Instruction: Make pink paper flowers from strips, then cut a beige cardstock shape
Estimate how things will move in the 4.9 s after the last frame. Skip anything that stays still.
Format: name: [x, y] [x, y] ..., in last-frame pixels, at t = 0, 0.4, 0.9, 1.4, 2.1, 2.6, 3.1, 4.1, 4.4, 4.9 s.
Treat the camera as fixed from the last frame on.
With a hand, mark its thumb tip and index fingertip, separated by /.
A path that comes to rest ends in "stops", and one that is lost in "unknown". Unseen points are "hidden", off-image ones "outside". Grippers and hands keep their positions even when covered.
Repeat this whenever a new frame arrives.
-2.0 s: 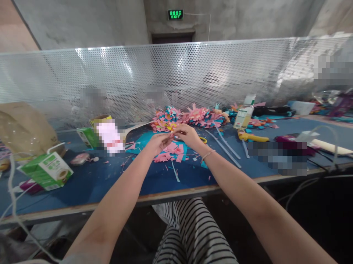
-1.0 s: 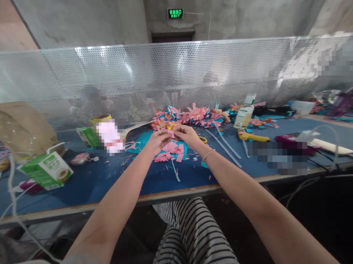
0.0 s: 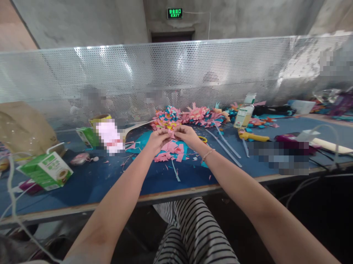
left hand: [173, 134]/[170, 132] [176, 134]/[173, 135] [173, 132]/[169, 133] [170, 132]/[169, 132] [173, 132]/[170, 133] [175, 133]/[172, 135] [172, 136]/[171, 137] [175, 134]/[172, 139] stops

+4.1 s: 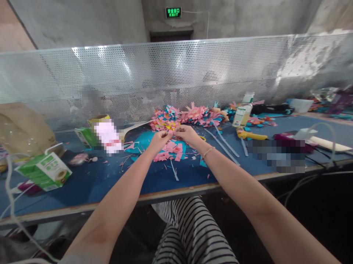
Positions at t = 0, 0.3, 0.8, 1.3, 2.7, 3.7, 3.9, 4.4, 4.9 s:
pink paper strip: [170, 133] [170, 133] [170, 135] [169, 134] [171, 131] [170, 133] [167, 137] [166, 144] [166, 145]
left hand: [174, 134]/[171, 139] [175, 136]/[171, 141] [172, 138]/[172, 139] [169, 133]/[169, 132] [173, 133]/[173, 130] [172, 134]/[170, 133] [167, 136]/[165, 135] [165, 142]/[165, 140] [162, 147]/[163, 145]
right hand: [172, 134]/[175, 133] [172, 135]/[172, 133] [173, 133]/[172, 134] [171, 135]/[169, 134] [171, 134]/[173, 127] [172, 132]/[172, 131] [174, 141]/[172, 140] [171, 146]/[172, 149] [171, 148]/[171, 150]

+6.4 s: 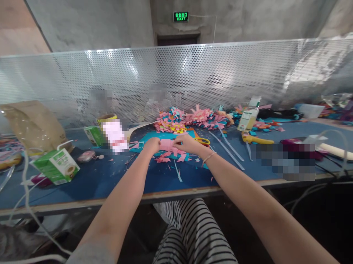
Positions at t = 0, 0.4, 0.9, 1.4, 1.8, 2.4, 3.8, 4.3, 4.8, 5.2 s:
pink paper strip: [167, 145] [170, 146] [167, 145] [170, 146] [173, 140] [174, 135] [173, 136] [172, 133] stops
yellow hot glue gun: [255, 139] [255, 139] [255, 139] [255, 139] [255, 139] [255, 139] [255, 139] [290, 102] [336, 52] outside
left hand: [158, 147]/[162, 145] [166, 148]/[167, 147] [161, 146]/[164, 146] [168, 147]/[168, 148] [177, 141]/[176, 143] [175, 133]/[174, 138] [177, 136]/[173, 137] [175, 133]/[171, 135] stops
right hand: [174, 145]/[174, 149] [174, 144]/[170, 144] [179, 149]/[174, 153] [177, 155]/[177, 153] [177, 143]/[178, 141] [178, 135]/[178, 136] unknown

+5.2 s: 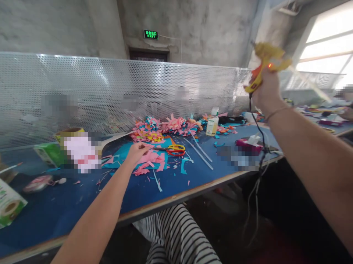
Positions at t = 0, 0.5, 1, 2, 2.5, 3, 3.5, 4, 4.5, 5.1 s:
yellow hot glue gun: [268, 56] [206, 77] [169, 135] [165, 142] [165, 142] [171, 144] [182, 148] stops
right hand: [264, 69]/[254, 69] [195, 90]/[199, 90] [167, 141]/[167, 138] [167, 148]/[168, 145] [168, 148]/[168, 144] [171, 150]/[175, 142] [153, 163]/[152, 163] [156, 147]/[154, 147] [157, 144]/[160, 141] [156, 147]/[157, 142]

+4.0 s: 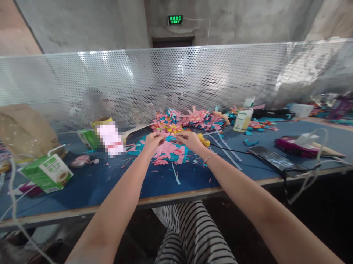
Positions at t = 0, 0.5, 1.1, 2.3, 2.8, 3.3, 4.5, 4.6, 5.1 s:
pink paper strip: [167, 135] [171, 134] [172, 135] stops
left hand: [167, 135]/[164, 136] [169, 134]/[164, 136] [171, 134]/[167, 136] [173, 135]/[169, 136] [174, 135]/[170, 137] [173, 135]/[170, 136] stops
right hand: [176, 138]/[173, 137] [178, 133]/[180, 132] stops

